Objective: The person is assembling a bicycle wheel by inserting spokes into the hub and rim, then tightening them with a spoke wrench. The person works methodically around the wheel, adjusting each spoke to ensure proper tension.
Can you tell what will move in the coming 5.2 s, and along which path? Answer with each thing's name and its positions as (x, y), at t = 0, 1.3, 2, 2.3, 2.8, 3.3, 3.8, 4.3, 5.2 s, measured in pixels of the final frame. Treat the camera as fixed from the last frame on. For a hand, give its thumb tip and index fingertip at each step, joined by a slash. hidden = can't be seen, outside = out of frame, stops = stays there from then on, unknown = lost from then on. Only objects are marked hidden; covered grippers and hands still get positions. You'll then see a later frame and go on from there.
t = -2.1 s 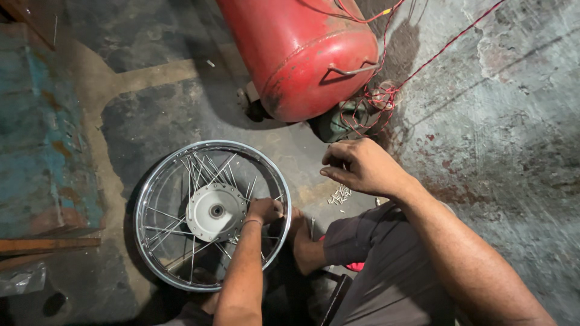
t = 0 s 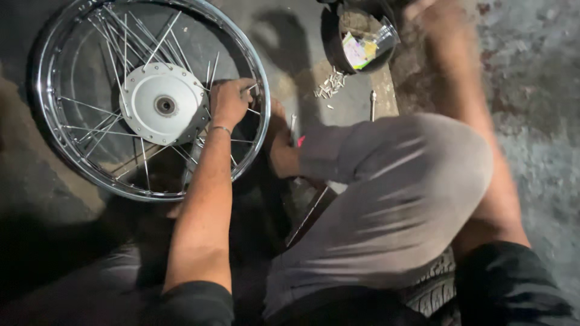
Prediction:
left hand: (249, 92)/(254, 82) (245, 97)/(252, 86) (246, 96)/(256, 85) (247, 95)/(254, 85) (258, 87)/(254, 86) (257, 81)/(256, 80) (258, 86)/(253, 82) (255, 83)/(253, 82) (258, 80)/(256, 80)
right hand: (406, 3)/outside (273, 81)/(272, 84) (269, 82)/(267, 82) (269, 86)/(266, 85) (292, 81)/(288, 72) (507, 96)/(546, 16) (316, 131)/(290, 104) (325, 151)/(304, 122) (290, 116)/(268, 80)

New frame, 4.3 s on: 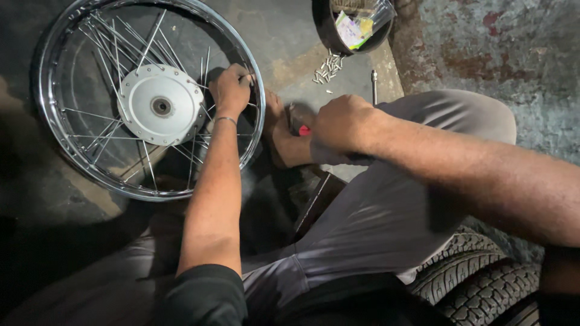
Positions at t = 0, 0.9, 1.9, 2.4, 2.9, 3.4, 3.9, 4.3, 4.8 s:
left hand: (249, 75)/(247, 74) (251, 72)/(250, 72) (135, 106)/(120, 98) (130, 107)/(117, 101) (136, 108)/(117, 100) (127, 101)/(114, 94) (133, 87)/(123, 82) (70, 135)/(45, 133) (84, 149)/(70, 140)
right hand: (322, 138)/(300, 110) (278, 107)/(253, 72) (268, 80)/(262, 71) (260, 77)/(258, 75) (259, 74)/(257, 76) (254, 64)/(257, 70) (262, 107)/(262, 103) (263, 103)/(263, 100) (260, 101)/(256, 93)

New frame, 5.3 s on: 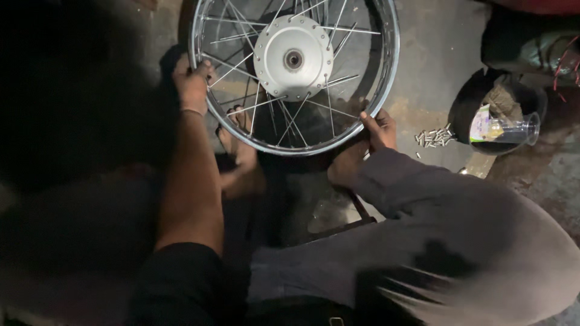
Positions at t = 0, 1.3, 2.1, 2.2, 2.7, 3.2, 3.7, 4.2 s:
chrome spoked wheel: (294, 57) (290, 56) (284, 57) (284, 57) (287, 47) (290, 43) (289, 46) (282, 44)
left hand: (209, 59)/(204, 52) (205, 65)/(204, 75) (339, 114)/(345, 103) (343, 121)/(350, 107) (356, 117)/(347, 109) (364, 107)/(360, 110) (360, 121)/(350, 111) (342, 113)/(343, 111)
right hand: (363, 115)/(364, 109) (360, 117)/(363, 111) (353, 125)/(355, 115) (351, 122)/(354, 114) (364, 144)/(367, 138) (390, 170)/(391, 164) (380, 182)/(381, 177) (386, 175)/(385, 173)

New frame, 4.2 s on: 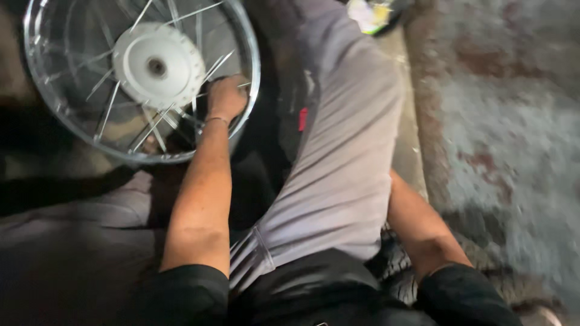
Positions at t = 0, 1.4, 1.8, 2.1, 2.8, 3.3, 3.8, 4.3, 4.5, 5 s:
red cloth: (303, 119) (303, 119) (303, 119) (390, 131) (392, 105) stops
small silver spanner: hidden (422, 59) (365, 129) hidden hidden hidden hidden hidden hidden hidden
dark metal spoke tool: hidden hidden hidden hidden hidden hidden (473, 71) (248, 75) (255, 82) (250, 89)
left hand: (245, 86)/(247, 84) (231, 99)/(229, 85) (221, 115)/(221, 93) (217, 125)/(215, 110) (224, 119)/(219, 102) (218, 96)/(215, 91) (237, 91)/(239, 81) (242, 88)/(242, 75) (244, 82)/(242, 69) (246, 87)/(247, 79)
right hand: (324, 114)/(322, 112) (451, 42)/(443, 38) (366, 119)/(365, 129) (320, 130)/(335, 116) (317, 117)/(324, 116) (309, 121)/(311, 124) (513, 62)/(498, 64) (265, 63)/(261, 59) (272, 73)/(268, 71) (258, 97)/(258, 90)

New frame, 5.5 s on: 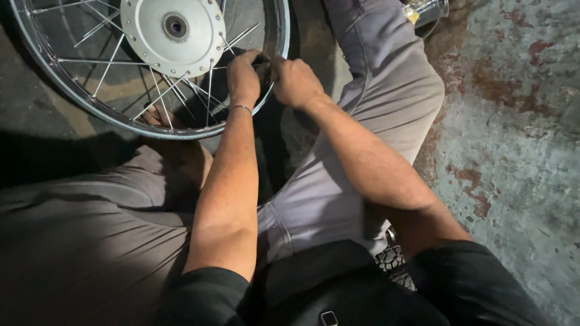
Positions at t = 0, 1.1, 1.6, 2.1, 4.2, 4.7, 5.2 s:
dark metal spoke tool: (266, 66) (250, 50) (251, 48) (244, 51) (265, 33) (256, 63) (255, 61)
left hand: (265, 66)/(264, 57) (263, 47)/(251, 58) (261, 50)/(254, 55) (254, 51)/(249, 48) (269, 38)/(270, 26) (253, 64)/(252, 61) (253, 66)/(251, 63)
right hand: (278, 79)/(277, 72) (306, 3)/(308, 11) (299, 8)/(296, 19) (289, 6)/(294, 15) unknown

